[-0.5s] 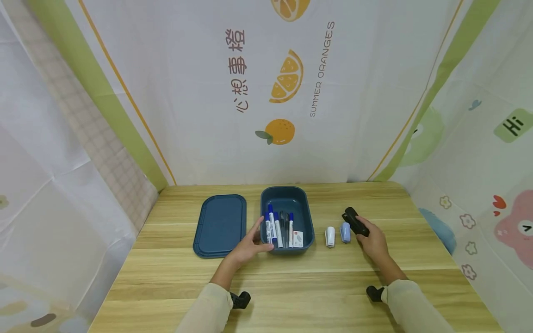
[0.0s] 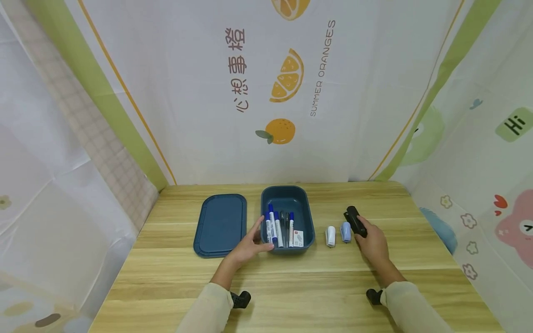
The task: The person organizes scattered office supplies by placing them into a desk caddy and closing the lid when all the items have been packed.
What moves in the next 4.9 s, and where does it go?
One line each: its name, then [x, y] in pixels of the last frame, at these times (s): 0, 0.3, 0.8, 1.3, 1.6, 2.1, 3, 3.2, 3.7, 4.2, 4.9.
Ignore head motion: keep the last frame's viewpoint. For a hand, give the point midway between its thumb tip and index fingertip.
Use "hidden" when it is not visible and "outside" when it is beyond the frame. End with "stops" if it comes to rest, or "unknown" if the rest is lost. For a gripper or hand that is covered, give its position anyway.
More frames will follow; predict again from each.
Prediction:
black stapler: [356, 221] [355, 221] [353, 220] [349, 215] [342, 209] [330, 202] [307, 204] [304, 204] [295, 203] [289, 203] [288, 203]
right hand: [354, 226] [354, 226] [356, 224] [351, 218] [345, 213] [331, 206] [307, 204] [303, 205] [295, 206] [290, 204] [290, 205]

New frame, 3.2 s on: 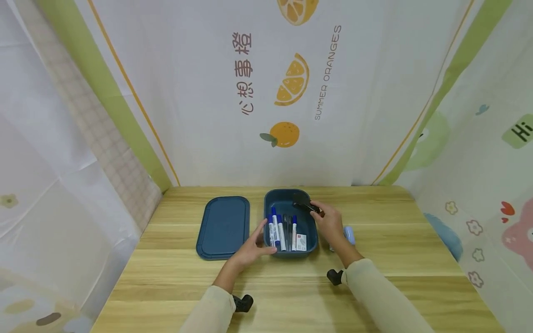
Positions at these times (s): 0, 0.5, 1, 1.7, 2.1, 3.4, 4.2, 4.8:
black stapler: [307, 207] [298, 206] [292, 206] stops
right hand: [307, 208] [298, 209] [293, 207] [293, 208] [294, 207] [299, 210] [316, 216] [321, 229]

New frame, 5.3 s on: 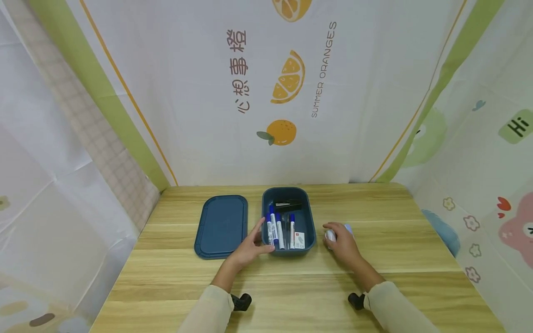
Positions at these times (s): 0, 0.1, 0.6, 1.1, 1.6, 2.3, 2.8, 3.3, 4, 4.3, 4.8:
white mini stapler: [331, 237] [330, 237] [330, 238] [331, 238] [328, 236] [321, 219] [313, 216] [304, 218] [300, 220] stops
right hand: [321, 233] [321, 234] [324, 238] [325, 239] [324, 236] [318, 221] [309, 217] [299, 218] [295, 219] stops

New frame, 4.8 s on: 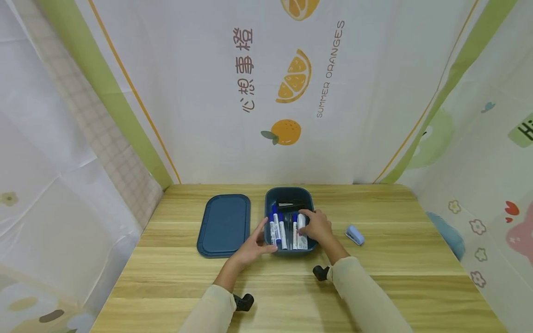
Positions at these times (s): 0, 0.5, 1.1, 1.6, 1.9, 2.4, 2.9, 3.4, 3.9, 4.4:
right hand: [295, 221] [298, 222] [294, 223] [297, 217] [305, 216] [320, 218] [332, 223] [341, 231] [346, 235] [352, 240]

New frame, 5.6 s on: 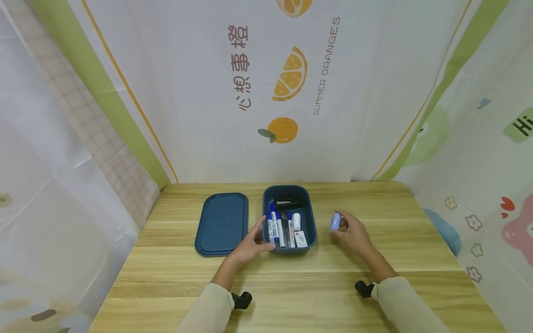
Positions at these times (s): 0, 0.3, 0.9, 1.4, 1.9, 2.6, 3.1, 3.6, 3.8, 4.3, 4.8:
light blue mini stapler: [336, 221] [328, 218] [312, 216] [307, 216] [305, 217] stops
right hand: [329, 222] [321, 218] [305, 215] [300, 215] [298, 217] [299, 216] [299, 215] [301, 216] [301, 217] stops

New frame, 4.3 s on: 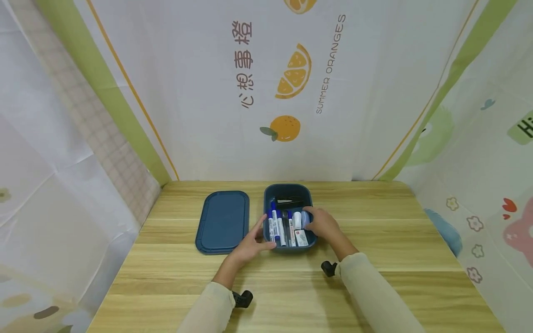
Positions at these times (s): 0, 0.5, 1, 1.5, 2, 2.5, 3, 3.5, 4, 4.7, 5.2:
left hand: [266, 228] [266, 229] [266, 228] [266, 229] [265, 229] [262, 233] [254, 238] [233, 235] [211, 235] [201, 235] [195, 231]
right hand: [300, 218] [299, 219] [298, 218] [300, 217] [302, 219] [303, 221] [295, 223] [281, 226] [267, 228] [240, 234] [234, 235]

